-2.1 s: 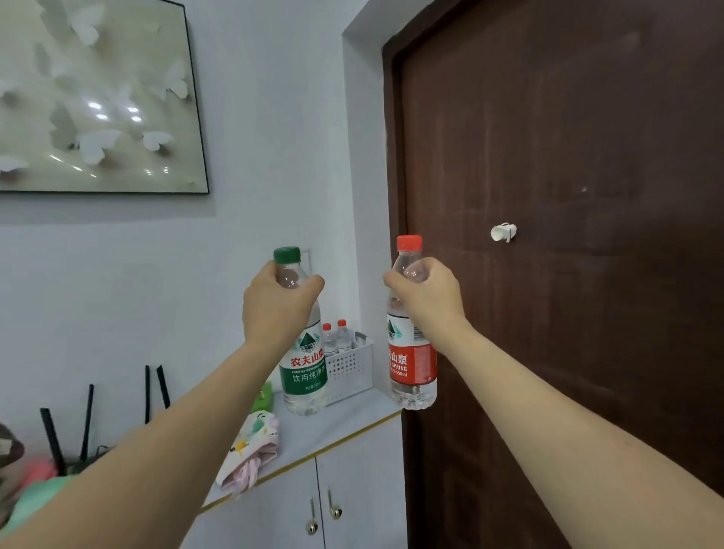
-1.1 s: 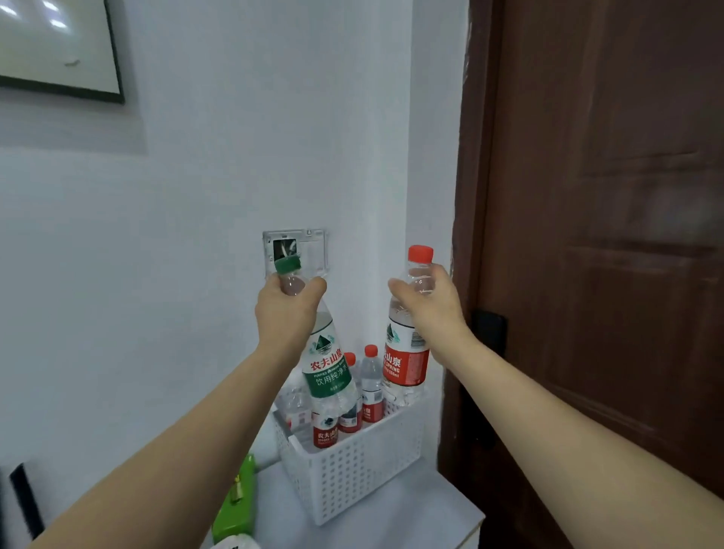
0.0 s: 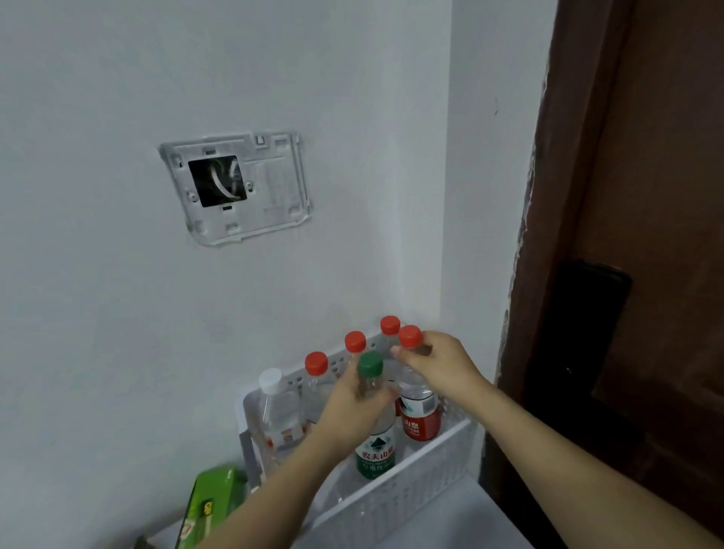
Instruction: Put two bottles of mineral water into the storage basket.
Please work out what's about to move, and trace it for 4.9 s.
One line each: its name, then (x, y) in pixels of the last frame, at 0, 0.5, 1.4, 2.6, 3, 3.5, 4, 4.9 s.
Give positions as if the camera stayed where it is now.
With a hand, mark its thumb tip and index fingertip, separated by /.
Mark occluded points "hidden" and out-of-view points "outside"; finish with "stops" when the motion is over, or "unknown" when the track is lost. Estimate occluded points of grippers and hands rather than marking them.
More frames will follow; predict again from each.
green-capped water bottle: (374, 428) (378, 437) (390, 422) (376, 455) (376, 455) hidden hidden hidden
red-capped water bottle: (417, 394) (428, 405) (424, 400) (423, 402) (423, 402) (423, 402) hidden hidden
left hand: (398, 386)/(392, 366) (396, 402)/(388, 400) (393, 371)/(384, 357) (702, 503)/(687, 398) unknown
right hand: (391, 347)/(392, 348) (411, 365)/(419, 358) (406, 367)/(414, 353) outside unknown

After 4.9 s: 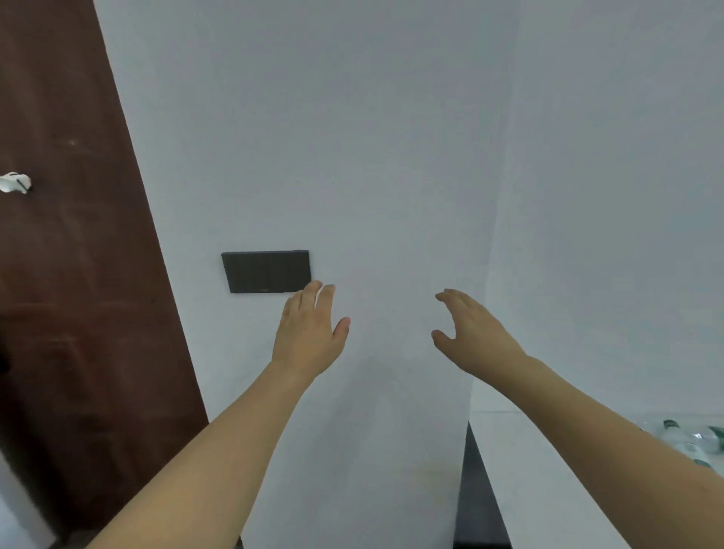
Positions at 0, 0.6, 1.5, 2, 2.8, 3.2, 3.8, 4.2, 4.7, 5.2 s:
green-capped water bottle: hidden hidden (704, 465) (704, 465) (697, 453) (695, 454) outside outside outside hidden
left hand: (344, 318)/(327, 287) (541, 323)/(513, 291) outside outside (707, 452)/(673, 428) (703, 448)/(669, 428) outside outside outside unknown
right hand: (436, 326)/(439, 289) (624, 336)/(611, 300) outside outside unknown

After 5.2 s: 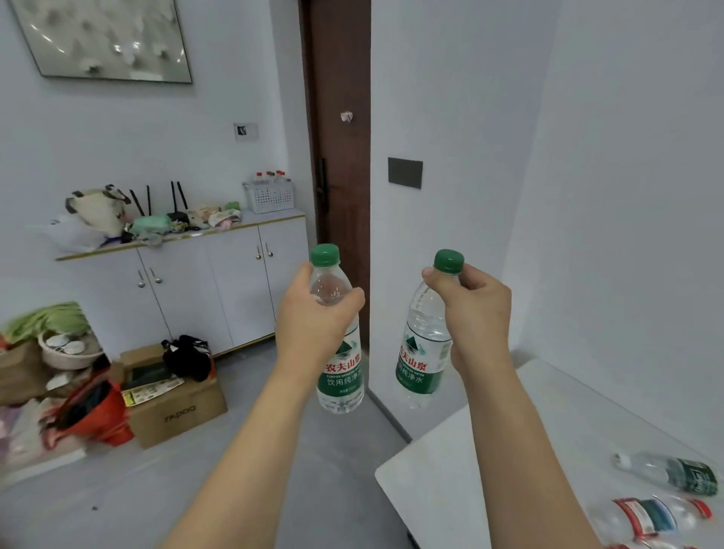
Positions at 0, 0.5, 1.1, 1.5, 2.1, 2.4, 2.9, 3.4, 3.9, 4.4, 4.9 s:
green-capped water bottle: (336, 334) (286, 252) (241, 213) (221, 200) (239, 181) (240, 181) (231, 168) (244, 167) (253, 186) stops
green-capped water bottle: (429, 332) (343, 253) (288, 216) (264, 206) (268, 185) (266, 182) (256, 163) (262, 164) (263, 185) stops
left hand: (360, 292)/(340, 282) (300, 223)/(289, 216) (248, 190)/(240, 185) (225, 178)/(220, 174) (242, 165)/(237, 163) (237, 163)/(235, 163) (225, 152)/(221, 153) (240, 153)/(238, 153) (250, 175)/(252, 171) (256, 180)/(254, 177) (257, 180)/(254, 176)
right hand: (426, 268)/(429, 266) (334, 209)/(336, 205) (276, 184)/(277, 180) (255, 178)/(256, 174) (262, 164)/(263, 161) (261, 163)/(262, 160) (253, 148)/(254, 147) (259, 150)/(262, 149) (257, 174)/(261, 173) stops

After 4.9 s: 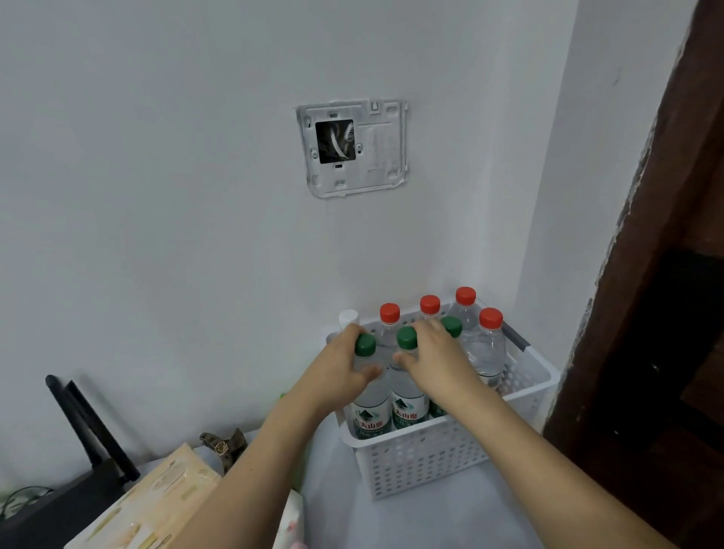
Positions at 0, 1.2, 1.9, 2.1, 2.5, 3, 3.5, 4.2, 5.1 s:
green-capped water bottle: (369, 394) (370, 360) (370, 360) (370, 360) (370, 360) hidden hidden hidden hidden
green-capped water bottle: (408, 385) hidden (407, 400) (407, 400) (407, 400) hidden hidden hidden hidden
left hand: (381, 363)/(371, 344) (433, 384)/(436, 324) unknown
right hand: (392, 350)/(405, 335) (544, 476)/(602, 380) unknown

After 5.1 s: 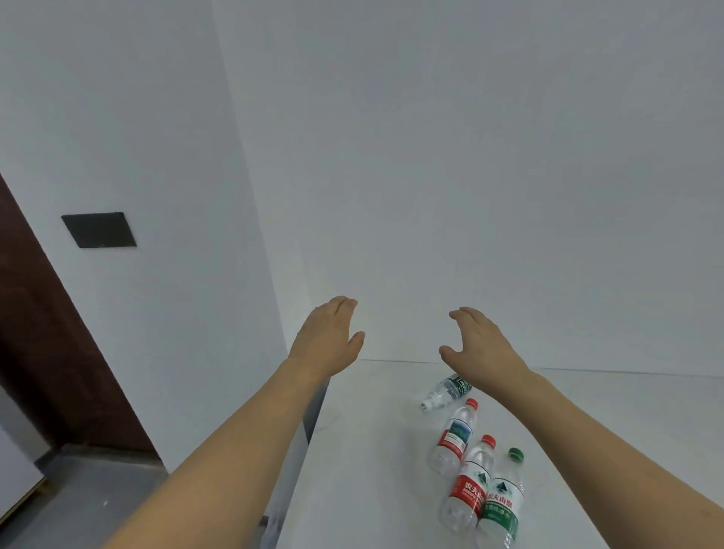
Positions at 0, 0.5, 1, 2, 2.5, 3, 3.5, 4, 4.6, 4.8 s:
red-capped water bottle: (469, 484) (469, 484) (469, 484) (486, 475) (482, 383) (381, 350) outside outside outside outside
green-capped water bottle: (502, 501) (502, 501) (502, 501) (521, 483) (553, 405) (489, 356) (153, 509) outside outside outside
left hand: (360, 329)/(351, 299) (432, 348)/(411, 329) (481, 439)/(468, 440) (503, 501)/(484, 494) (502, 415)/(484, 408) (405, 374)/(382, 369) outside outside outside outside
right hand: (443, 343)/(452, 308) (519, 352)/(517, 329) (534, 436)/(543, 441) (512, 435)/(514, 446) (528, 363)/(523, 368) (453, 299)/(449, 298) (115, 385)/(131, 370) outside outside outside

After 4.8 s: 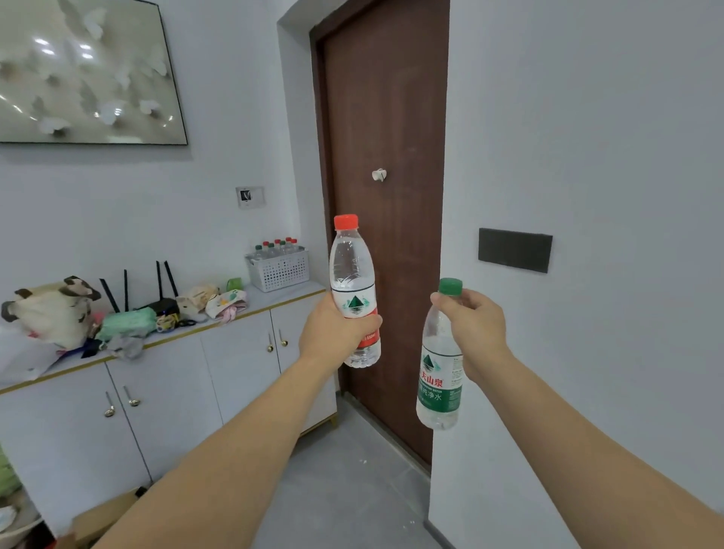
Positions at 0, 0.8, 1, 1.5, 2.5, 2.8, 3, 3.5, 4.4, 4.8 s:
red-capped water bottle: (354, 292) (288, 238) (288, 237) (311, 221) (279, 219) (279, 232) (284, 239) (285, 244) stops
green-capped water bottle: (442, 357) (330, 264) (326, 256) (340, 235) (297, 220) (295, 232) (298, 240) (297, 246) (297, 248) hidden
left hand: (381, 317)/(356, 295) (305, 256)/(294, 244) (304, 253)/(294, 243) (323, 234)/(314, 225) (287, 226)/(282, 222) (287, 241)/(282, 233) (291, 249)/(288, 244) (291, 251)/(289, 250) (290, 252)/(287, 250) (299, 236)/(296, 233)
right hand: (438, 289)/(443, 287) (332, 233)/(338, 232) (329, 228)/(332, 226) (342, 212)/(346, 210) (296, 206)/(299, 204) (293, 220)/(295, 218) (295, 230)/(298, 229) (294, 243)/(296, 241) (307, 238)/(313, 232) (321, 232)/(328, 224)

